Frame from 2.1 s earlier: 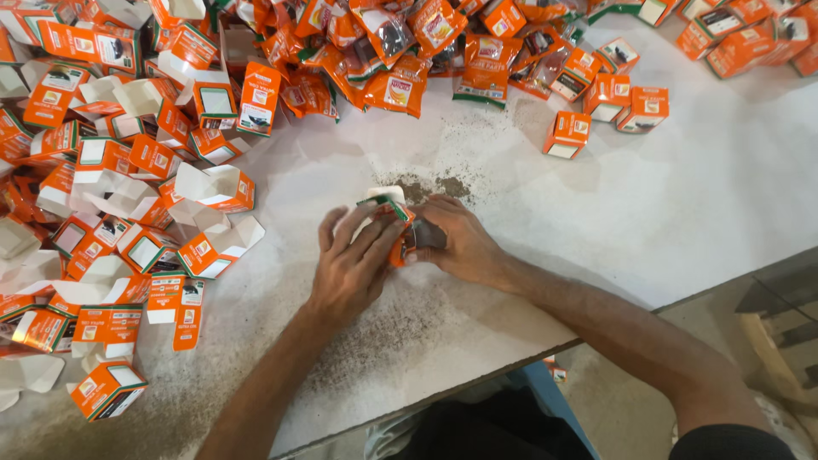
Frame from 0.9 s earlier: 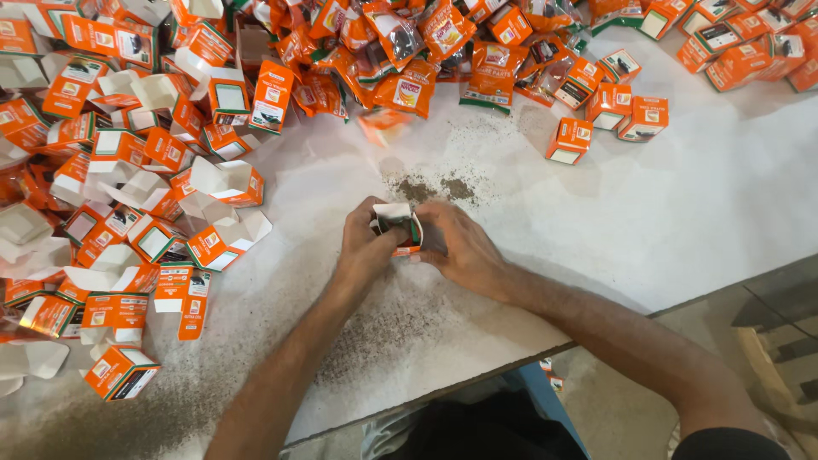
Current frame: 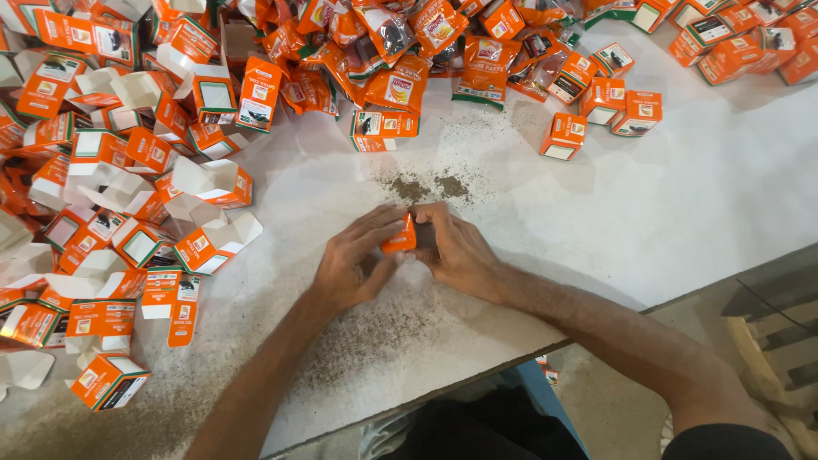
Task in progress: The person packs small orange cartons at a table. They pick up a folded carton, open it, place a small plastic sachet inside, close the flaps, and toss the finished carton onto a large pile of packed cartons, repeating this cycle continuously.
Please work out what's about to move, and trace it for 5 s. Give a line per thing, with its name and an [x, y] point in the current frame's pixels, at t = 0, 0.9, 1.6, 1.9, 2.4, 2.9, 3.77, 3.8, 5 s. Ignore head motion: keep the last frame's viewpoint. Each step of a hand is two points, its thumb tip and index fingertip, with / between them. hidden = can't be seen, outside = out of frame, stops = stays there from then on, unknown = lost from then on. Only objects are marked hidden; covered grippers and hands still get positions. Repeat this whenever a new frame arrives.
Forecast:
small orange carton: [400, 234] [402, 233] [544, 107] stops
small orange carton: [383, 128] [383, 128] [452, 174] [434, 182] [409, 206] [399, 213] [393, 220] [394, 219] [399, 228]
orange and green plastic sachet: [397, 86] [397, 86] [397, 86] [395, 75] [338, 187] [406, 224] [388, 222] [389, 219] hidden
left hand: [398, 256]/[403, 228] [400, 269]/[396, 251] [444, 160]/[437, 164] [425, 81]/[411, 55] [354, 203]/[342, 196] [402, 241]/[399, 217] [391, 220]/[388, 211] [392, 224]/[389, 213] [394, 253]/[394, 241]
right hand: [409, 252]/[423, 216] [414, 257]/[408, 235] [429, 212]/[451, 150] [427, 209]/[443, 162] [410, 241]/[412, 195] [401, 254]/[405, 209] [420, 246]/[406, 203] [423, 247]/[406, 205] [399, 261]/[389, 199]

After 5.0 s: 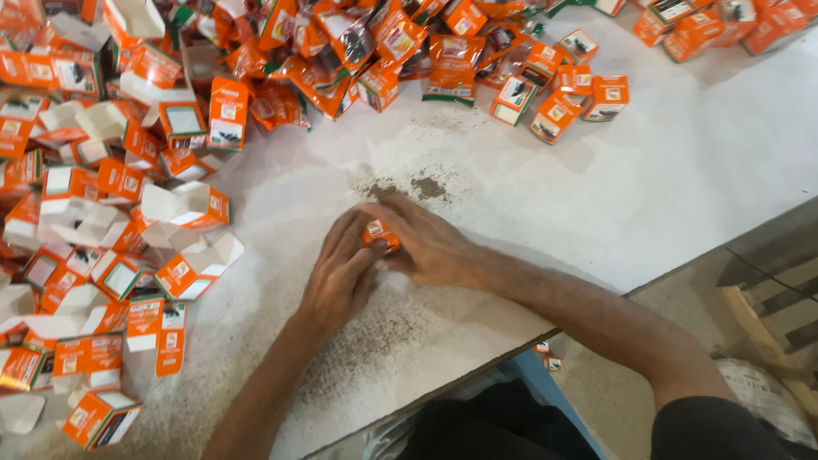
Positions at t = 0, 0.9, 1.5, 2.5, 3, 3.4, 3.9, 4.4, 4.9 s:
small orange carton: [380, 235] [576, 69] stops
small orange carton: [377, 87] [377, 83] [409, 187] [386, 238] [389, 237] [387, 230] [382, 235] stops
orange and green plastic sachet: hidden hidden [318, 84] [368, 257] [384, 233] [388, 230] [383, 236] hidden hidden
left hand: [380, 260]/[379, 247] [402, 104]/[386, 64] [322, 138]/[342, 99] [364, 263]/[347, 265] [387, 250]/[383, 240] [385, 233]/[371, 192] [367, 235]/[358, 207] [376, 230]/[375, 208] [390, 253]/[387, 238]
right hand: [386, 266]/[369, 206] [439, 169]/[435, 136] [409, 217]/[411, 160] [397, 267]/[395, 217] [394, 269]/[386, 220] [402, 258]/[398, 211] [401, 256]/[386, 220] [399, 258]/[386, 219] [405, 254]/[420, 214]

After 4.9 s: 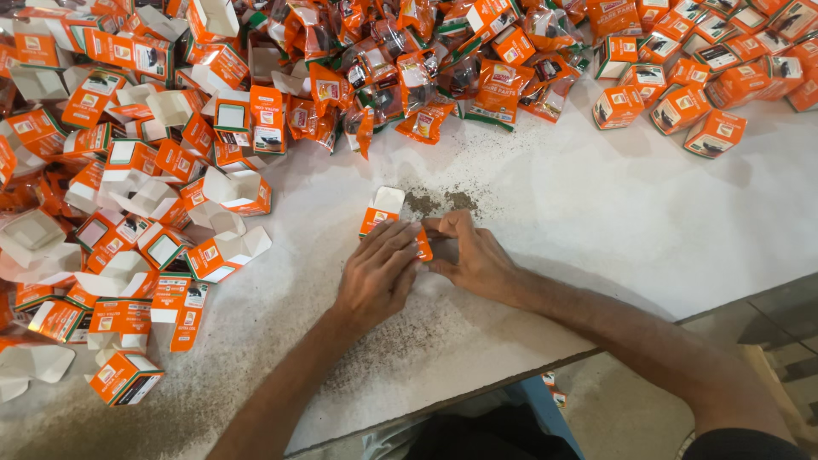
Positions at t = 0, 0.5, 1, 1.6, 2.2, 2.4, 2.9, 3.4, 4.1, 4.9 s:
small orange carton: [415, 244] [417, 245] [421, 239] [589, 116] stops
small orange carton: [381, 213] [381, 213] [381, 213] [432, 199] [413, 229] [408, 230] [403, 220] [403, 226] [402, 227] [409, 232]
orange and green plastic sachet: [358, 129] [358, 129] [358, 129] [355, 124] [382, 234] [403, 251] [408, 230] [402, 228] hidden hidden
left hand: [414, 260]/[414, 245] [416, 269]/[413, 256] [405, 273]/[408, 257] [372, 152]/[364, 106] [379, 242]/[370, 234] [397, 251]/[390, 248] [404, 248]/[401, 233] [407, 228]/[380, 199] [386, 220]/[397, 223] [406, 242]/[404, 233]
right hand: [427, 264]/[447, 227] [427, 265]/[444, 227] [447, 259]/[418, 238] [435, 233]/[438, 187] [418, 256]/[417, 214] [420, 257]/[417, 213] [421, 257]/[414, 213] [420, 258]/[419, 204] [425, 256]/[407, 221] [421, 251]/[430, 217]

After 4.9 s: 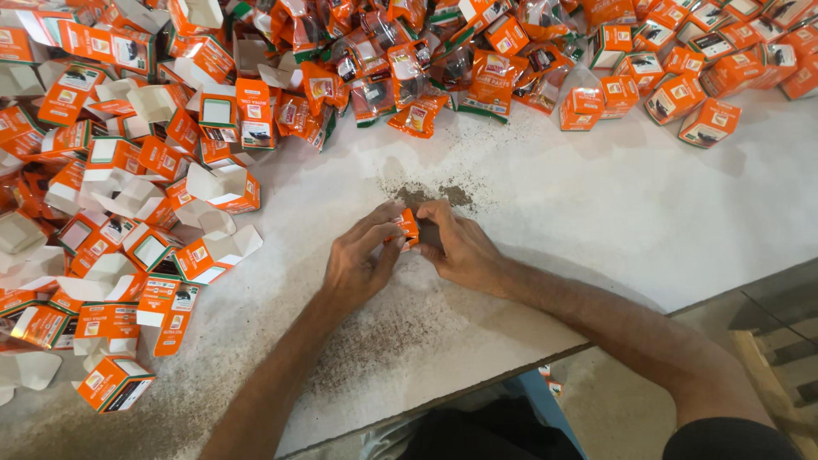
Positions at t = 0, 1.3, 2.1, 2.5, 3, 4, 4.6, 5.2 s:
small orange carton: [404, 227] [554, 110] stops
small orange carton: hidden [288, 161] [467, 173] [433, 187] [412, 223] [406, 219] [405, 220] [414, 226]
orange and green plastic sachet: [417, 116] [417, 116] [415, 109] [392, 135] [394, 238] [406, 216] hidden hidden
left hand: [401, 238]/[399, 229] [372, 234]/[373, 223] [439, 107]/[445, 110] [421, 168]/[419, 139] [391, 244]/[390, 234] [416, 220]/[410, 206] [390, 214]/[399, 217] [413, 249]/[414, 221]
right hand: [416, 247]/[424, 212] [414, 250]/[424, 175] [445, 201]/[474, 156] [442, 213]/[450, 178] [419, 259]/[420, 211] [422, 252]/[420, 194] [423, 250]/[410, 210] [424, 243]/[431, 210]

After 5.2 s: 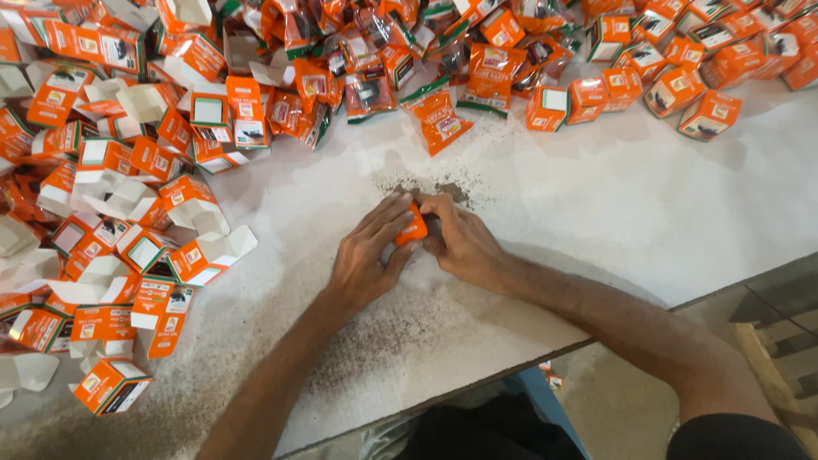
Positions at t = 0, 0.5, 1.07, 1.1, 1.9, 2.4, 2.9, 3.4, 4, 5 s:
small orange carton: [410, 224] [410, 219] [524, 124] [547, 132] stops
small orange carton: hidden hidden hidden hidden [482, 153] [420, 210] [408, 218] [406, 218] [405, 217] [412, 224]
orange and green plastic sachet: [437, 119] [437, 119] [437, 119] [437, 119] [430, 109] [358, 186] [410, 224] [409, 222] [403, 214] hidden
left hand: [410, 246]/[410, 218] [406, 242]/[407, 234] [296, 165]/[270, 138] [284, 156]/[253, 128] [421, 147]/[455, 113] [364, 205]/[361, 175] [416, 243]/[411, 212] [406, 218]/[398, 198] [400, 215]/[407, 202] [409, 237]/[411, 224]
right hand: [422, 241]/[428, 207] [419, 241]/[423, 207] [468, 188]/[476, 140] [463, 188]/[476, 138] [476, 173]/[502, 128] [424, 241]/[426, 200] [418, 252]/[419, 213] [416, 251]/[412, 196] [428, 244]/[412, 206] [424, 241]/[428, 203]

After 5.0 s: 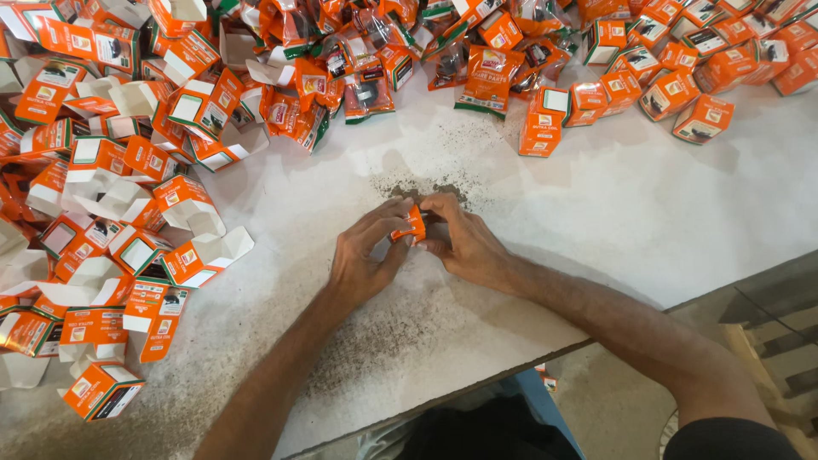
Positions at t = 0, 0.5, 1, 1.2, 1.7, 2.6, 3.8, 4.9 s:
small orange carton: [410, 225] [415, 225] [511, 141] stops
small orange carton: [197, 262] [197, 262] [359, 224] [432, 194] [406, 220] [397, 222] [393, 227] [433, 198]
orange and green plastic sachet: [298, 120] [298, 120] [298, 120] [298, 120] [329, 160] [401, 225] hidden hidden
left hand: [407, 238]/[409, 225] [399, 259]/[402, 238] [346, 248]/[344, 223] [403, 240]/[395, 177] [328, 200]/[341, 172] [399, 228]/[398, 216] [387, 220]/[388, 209] [399, 260]/[388, 235]
right hand: [422, 243]/[426, 204] [428, 244]/[420, 208] [399, 272]/[395, 221] [426, 227]/[434, 180] [415, 245]/[414, 203] [407, 252]/[404, 201] [413, 251]/[399, 214] [429, 225]/[422, 175]

